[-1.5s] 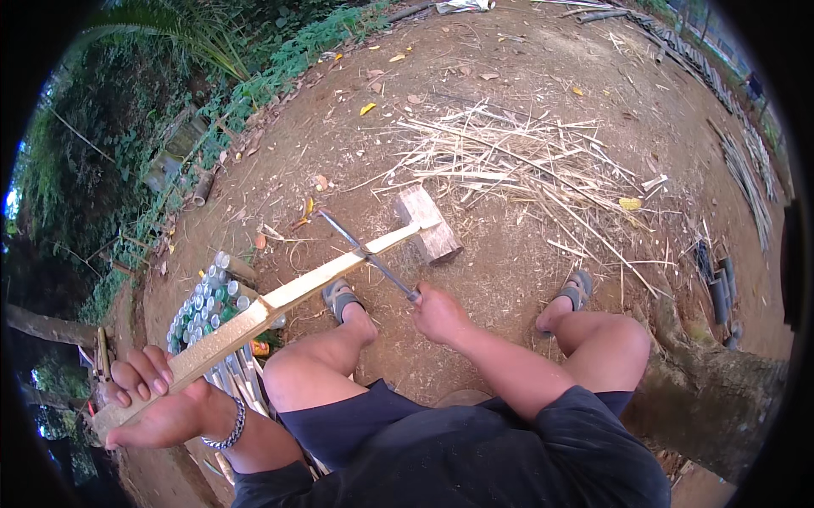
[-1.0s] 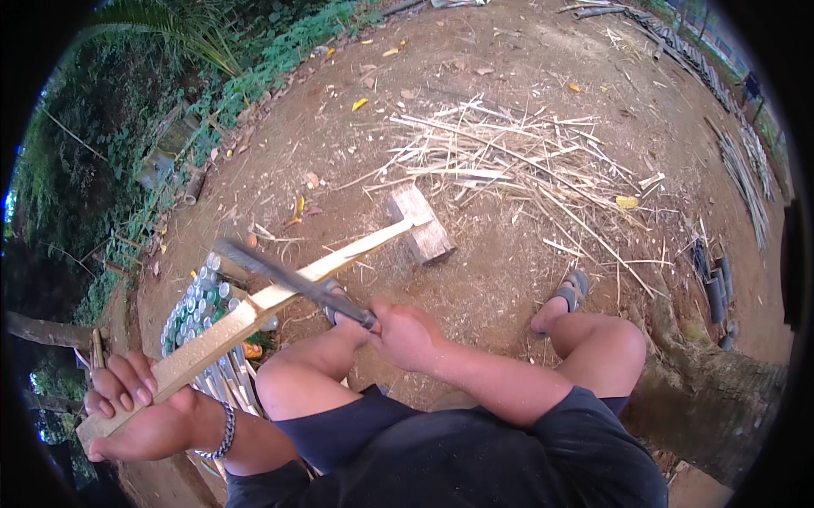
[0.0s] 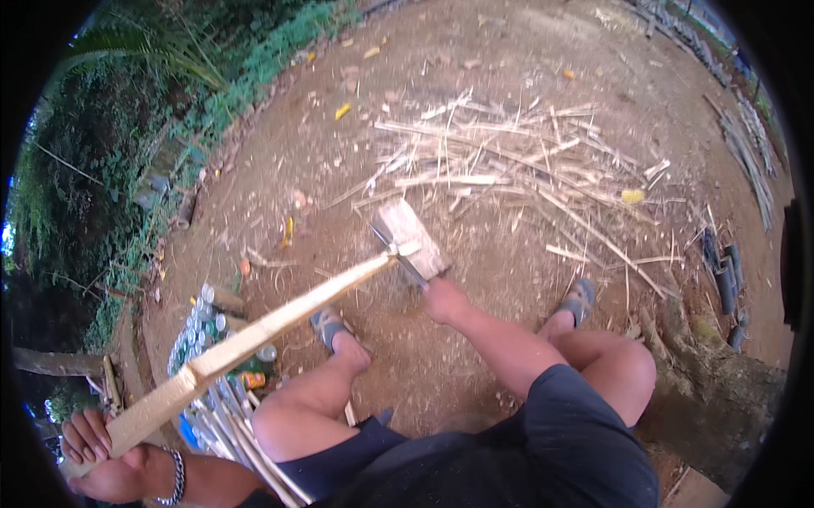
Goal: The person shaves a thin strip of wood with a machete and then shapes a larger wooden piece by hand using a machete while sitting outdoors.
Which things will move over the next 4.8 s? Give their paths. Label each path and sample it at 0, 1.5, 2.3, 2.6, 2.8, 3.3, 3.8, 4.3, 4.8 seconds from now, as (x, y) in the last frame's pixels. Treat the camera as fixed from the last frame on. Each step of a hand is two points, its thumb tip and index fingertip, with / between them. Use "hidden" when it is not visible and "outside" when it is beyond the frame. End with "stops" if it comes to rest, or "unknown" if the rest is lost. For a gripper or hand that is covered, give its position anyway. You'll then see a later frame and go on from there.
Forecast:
machete with orange handle: (406, 262) (343, 278) (433, 252) (440, 256) (403, 257) (329, 291) (301, 314) (412, 259) (422, 248)
long bamboo strip with one dark side: (254, 337) (260, 321) (260, 314) (239, 316) (230, 336) (233, 388) (240, 381) (253, 338) (253, 326)
right hand: (425, 293)/(431, 292) (394, 304)/(396, 301) (447, 290)/(450, 288) (444, 291)/(447, 294) (425, 296)/(428, 295) (384, 348)/(382, 332) (384, 338)/(386, 326) (422, 287)/(423, 286) (441, 283)/(442, 280)

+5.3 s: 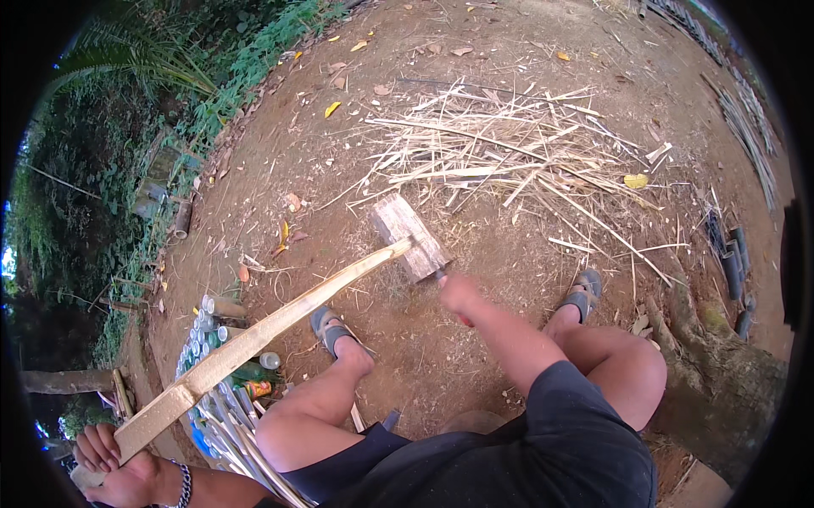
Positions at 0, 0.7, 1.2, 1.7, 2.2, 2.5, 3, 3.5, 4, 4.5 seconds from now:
machete with orange handle: (426, 258) (400, 277) (438, 254) (448, 261) (335, 309) (304, 326) (395, 272) (421, 262) (448, 254) (453, 260)
long bamboo strip with one dark side: (252, 340) (259, 348) (254, 346) (256, 375) (243, 411) (247, 399) (254, 388) (256, 368) (264, 348) (270, 374)
right hand: (442, 288)/(445, 288) (411, 306)/(413, 302) (457, 297)/(460, 296) (451, 308)/(454, 307) (384, 360)/(390, 350) (360, 370)/(368, 356) (414, 323)/(418, 315) (439, 294)/(442, 288) (464, 288)/(465, 286) (429, 288)/(432, 291)

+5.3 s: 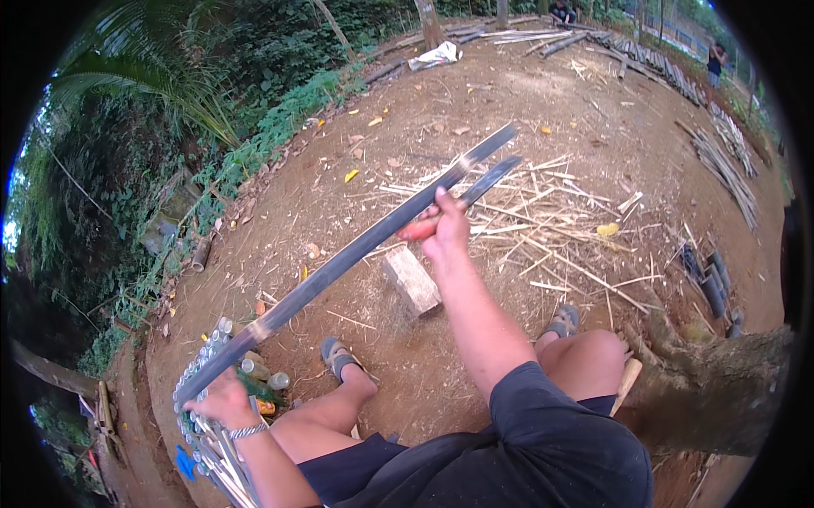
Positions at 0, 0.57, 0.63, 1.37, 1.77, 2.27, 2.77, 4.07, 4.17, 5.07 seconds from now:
machete with orange handle: (476, 192) (469, 76) (454, 69) (430, 220) (255, 317) (256, 381) (295, 369) (384, 335) (377, 338) (392, 295)
long bamboo strip with one dark side: (354, 253) (381, 141) (356, 137) (266, 238) (277, 334) (303, 376) (303, 402) (308, 403) (307, 400) (311, 346)
left hand: (185, 406)/(198, 368) (308, 71)/(285, 43) (312, 25)/(300, 9) (112, 209)/(155, 173) (123, 416)/(156, 353) (176, 499)/(191, 446) outside/(214, 477) outside/(224, 487) outside/(222, 491) (143, 474)/(167, 437)
right hand: (438, 193)/(440, 198) (386, 159)/(416, 142) (368, 169)/(398, 151) (424, 300)/(437, 288) (334, 374)/(343, 356) (349, 414)/(351, 397) (379, 417)/(377, 407) (433, 374)/(435, 367) (428, 378)/(433, 372) (425, 325)/(429, 325)

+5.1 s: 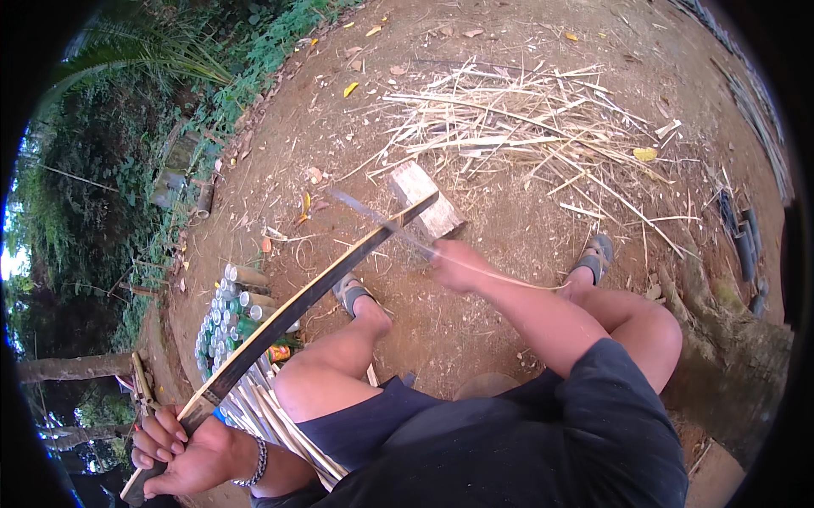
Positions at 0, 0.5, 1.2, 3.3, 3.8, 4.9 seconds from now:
machete with orange handle: (392, 229) (388, 221) (387, 220) (384, 238) (346, 257) (358, 242)
long bamboo strip with one dark side: (287, 316) (287, 293) (289, 285) (271, 343) (280, 299) (281, 282)
left hand: (144, 496)/(152, 460) (110, 472)/(119, 435) (88, 443)/(104, 411) (152, 496)/(166, 466) (113, 462)/(129, 438) (79, 416)/(101, 399)
right hand: (433, 263)/(438, 262) (430, 259)/(435, 257) (440, 243)/(443, 242) (433, 279)/(428, 273) (420, 273)/(417, 264) (433, 253)/(429, 252)

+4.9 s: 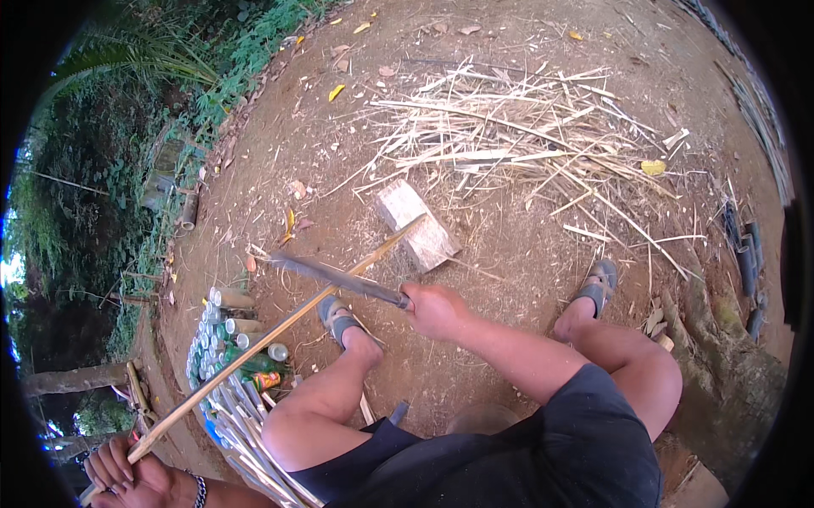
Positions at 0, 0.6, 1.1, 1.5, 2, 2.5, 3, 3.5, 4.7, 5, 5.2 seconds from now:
machete with orange handle: (346, 281) (455, 234) (387, 260) (254, 389) (357, 313) (393, 299) (295, 320) (349, 270) (335, 290) (319, 329) (283, 355)
long bamboo strip with one dark side: (261, 345) (263, 331) (231, 372) (248, 437) (259, 465) (264, 460) (253, 412) (256, 359) (231, 420) (250, 460) (247, 469)
right hand: (430, 295)/(425, 291) (479, 271)/(481, 266) (420, 311)/(423, 302) (337, 417)/(342, 401) (395, 372)/(399, 363) (431, 342)/(431, 329) (375, 346)/(379, 332) (419, 293)/(415, 286) (380, 357)/(383, 343) (372, 387)/(373, 370) (373, 394)/(371, 375)

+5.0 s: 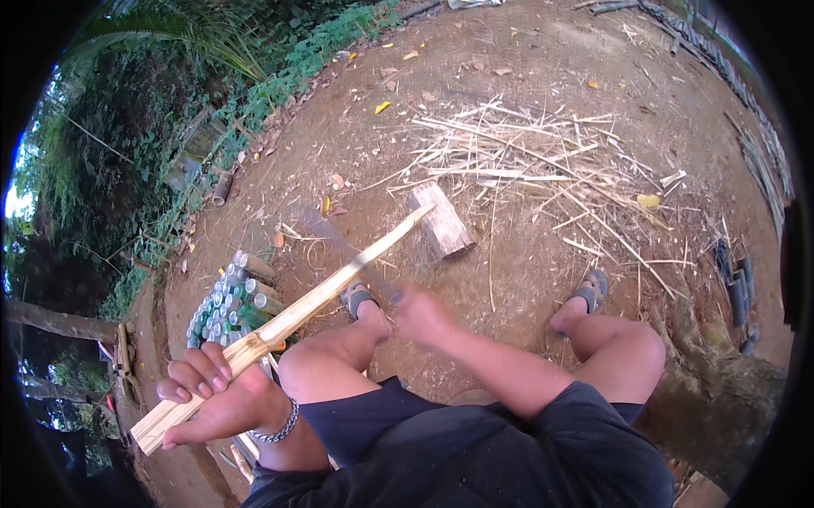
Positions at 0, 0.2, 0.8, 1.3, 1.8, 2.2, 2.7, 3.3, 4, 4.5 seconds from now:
machete with orange handle: (356, 260) (320, 278) (402, 238) (315, 293) (425, 228) (448, 221) (406, 222) (355, 258) (449, 220) (392, 223)
long bamboo strip with one dark side: (290, 319) (283, 329) (297, 308) (301, 283) (301, 264) (299, 265) (303, 264) (300, 261) (306, 257) (299, 262)
left hand: (163, 452)/(186, 396) (169, 462)/(188, 406) (156, 445)/(177, 391) (131, 420)/(163, 374) (97, 374)/(135, 334) (96, 362)/(133, 323) (118, 375)/(151, 338) (111, 369)/(146, 334) (101, 357)/(139, 324) (103, 356)/(140, 326)
right hand: (391, 318)/(393, 306) (391, 324)/(392, 308) (429, 286)/(428, 275) (390, 298)/(391, 288) (437, 254)/(438, 249) (454, 252)/(458, 251) (414, 265)/(418, 261) (417, 274)/(417, 267) (447, 252)/(451, 251) (439, 249)/(443, 248)

